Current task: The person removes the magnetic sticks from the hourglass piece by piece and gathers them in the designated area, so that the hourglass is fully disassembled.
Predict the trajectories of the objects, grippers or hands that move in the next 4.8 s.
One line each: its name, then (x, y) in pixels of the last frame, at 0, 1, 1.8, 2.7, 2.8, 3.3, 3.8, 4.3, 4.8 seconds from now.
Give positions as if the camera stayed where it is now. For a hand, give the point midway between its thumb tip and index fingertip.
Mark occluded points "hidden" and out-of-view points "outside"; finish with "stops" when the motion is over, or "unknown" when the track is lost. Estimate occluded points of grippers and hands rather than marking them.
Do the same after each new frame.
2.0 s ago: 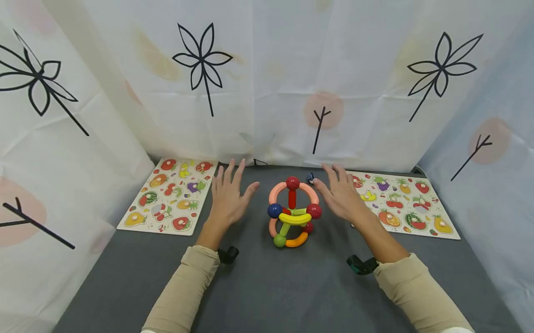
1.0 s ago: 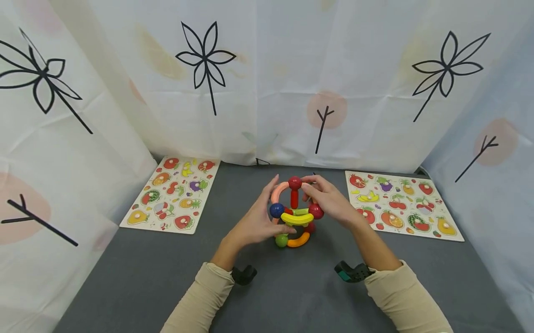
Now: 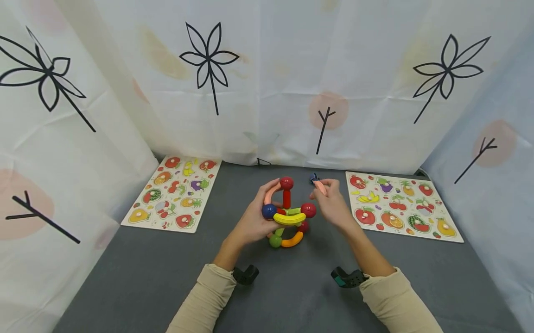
pink curved stick: (320, 187) (324, 230) stops
red ball: (309, 210) (308, 211) (309, 210) hidden hidden hidden hidden hidden (291, 185)
red ball: (286, 183) (287, 184) (286, 184) (288, 183) (288, 183) (288, 183) (287, 184) (288, 182) (304, 173)
right hand: (317, 187) (317, 210) (299, 216) (291, 183) (290, 185) (289, 170) (284, 188) (283, 190) (296, 176)

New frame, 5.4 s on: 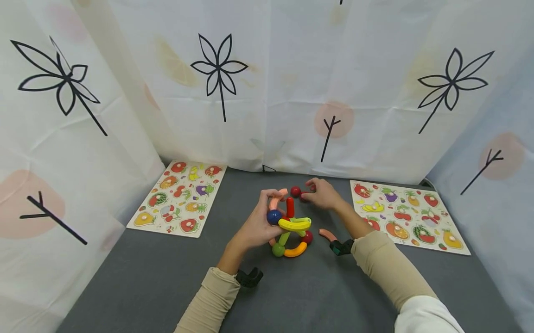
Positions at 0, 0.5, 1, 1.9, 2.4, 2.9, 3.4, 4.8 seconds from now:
yellow curved stick: (295, 226) (294, 224) (308, 210) (338, 236) stops
pink curved stick: (276, 197) (276, 197) (275, 196) (282, 197) (285, 197) (294, 196) (310, 194) hidden
blue ball: (274, 217) (274, 216) (273, 215) (273, 216) (273, 215) (275, 207) (275, 208) (286, 208)
right hand: (303, 190) (291, 227) (308, 216) (314, 212) (291, 197) (300, 198) (317, 195) (281, 213)

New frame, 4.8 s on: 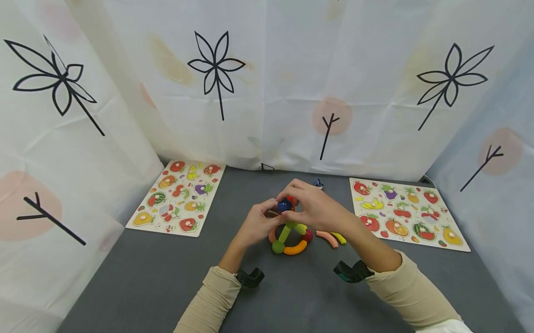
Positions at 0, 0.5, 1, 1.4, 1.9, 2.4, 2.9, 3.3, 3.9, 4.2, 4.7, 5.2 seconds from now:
blue ball: (285, 206) (297, 173) (285, 188) (284, 192) stops
red straight stick: hidden (287, 214) (283, 216) (283, 216) (283, 215) (260, 202) (239, 217) stops
red straight stick: hidden (291, 204) (290, 207) (290, 207) (290, 207) (288, 208) (288, 208) (287, 207) (279, 200) (251, 199) (245, 204) (239, 210)
left hand: (287, 215) (290, 219) (286, 221) (285, 220) (286, 219) (260, 203) (238, 217) (255, 202) (281, 194) (254, 194) (241, 201) (299, 213)
right hand: (280, 212) (294, 176) (282, 188) (284, 188) (291, 225) (285, 227) stops

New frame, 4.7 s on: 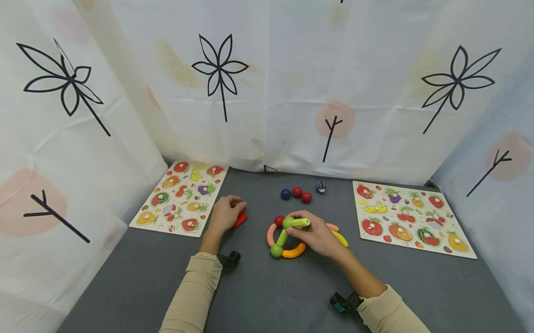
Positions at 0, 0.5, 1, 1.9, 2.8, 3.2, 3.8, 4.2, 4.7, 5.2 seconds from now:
green straight stick: (301, 223) (302, 223) (288, 200) (240, 203) stops
green ball: (289, 222) (289, 223) (290, 223) (290, 223) (289, 223) (292, 217) (294, 179) (280, 182) stops
pink curved stick: (270, 234) (270, 234) (270, 234) (270, 234) (270, 234) (271, 244) stops
left hand: (243, 202) (300, 216) (291, 204) (240, 199) (285, 226) stops
right hand: (286, 227) (287, 226) (287, 226) (286, 227) (285, 229) (287, 221) (291, 178) (277, 181) (283, 188) (297, 238)

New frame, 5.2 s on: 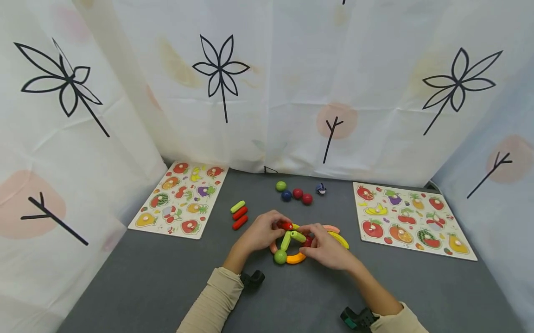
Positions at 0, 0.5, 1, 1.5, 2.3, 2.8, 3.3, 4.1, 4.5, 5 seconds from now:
red straight stick: (286, 226) (282, 220) (254, 201) stops
green straight stick: (286, 240) (286, 238) (286, 239) (286, 239) (287, 240) (264, 210) (258, 210) stops
green straight stick: (298, 236) (299, 235) (301, 236) (301, 236) (301, 236) (301, 236) (301, 236) (301, 235) (253, 191) (250, 195)
left hand: (287, 229) (283, 223) (252, 202) (255, 202) (286, 251) (261, 216) (257, 212) (299, 233) (254, 191) (244, 195)

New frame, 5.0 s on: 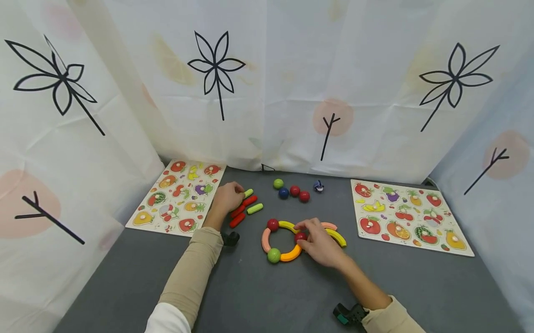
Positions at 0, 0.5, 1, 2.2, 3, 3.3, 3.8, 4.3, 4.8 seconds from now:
orange curved stick: (292, 255) (290, 247) (293, 250) (298, 235) (298, 226) (308, 229) (309, 234) (324, 250) hidden
pink curved stick: (265, 240) (261, 241) (265, 248) (275, 252) stops
yellow curved stick: (288, 226) (278, 220) (278, 223) (276, 221) (275, 222) (280, 224) stops
green ball: (274, 255) (276, 252) (281, 256) (292, 255) stops
red ball: (300, 238) (293, 226) (293, 228) (291, 224) (291, 224) (295, 227) (294, 244) (295, 241) (295, 237)
left hand: (241, 193) (265, 215) (271, 229) (272, 231) stops
right hand: (295, 238) (289, 231) (292, 234) (295, 238) (297, 231) (300, 232) (303, 237) (321, 253) (291, 240)

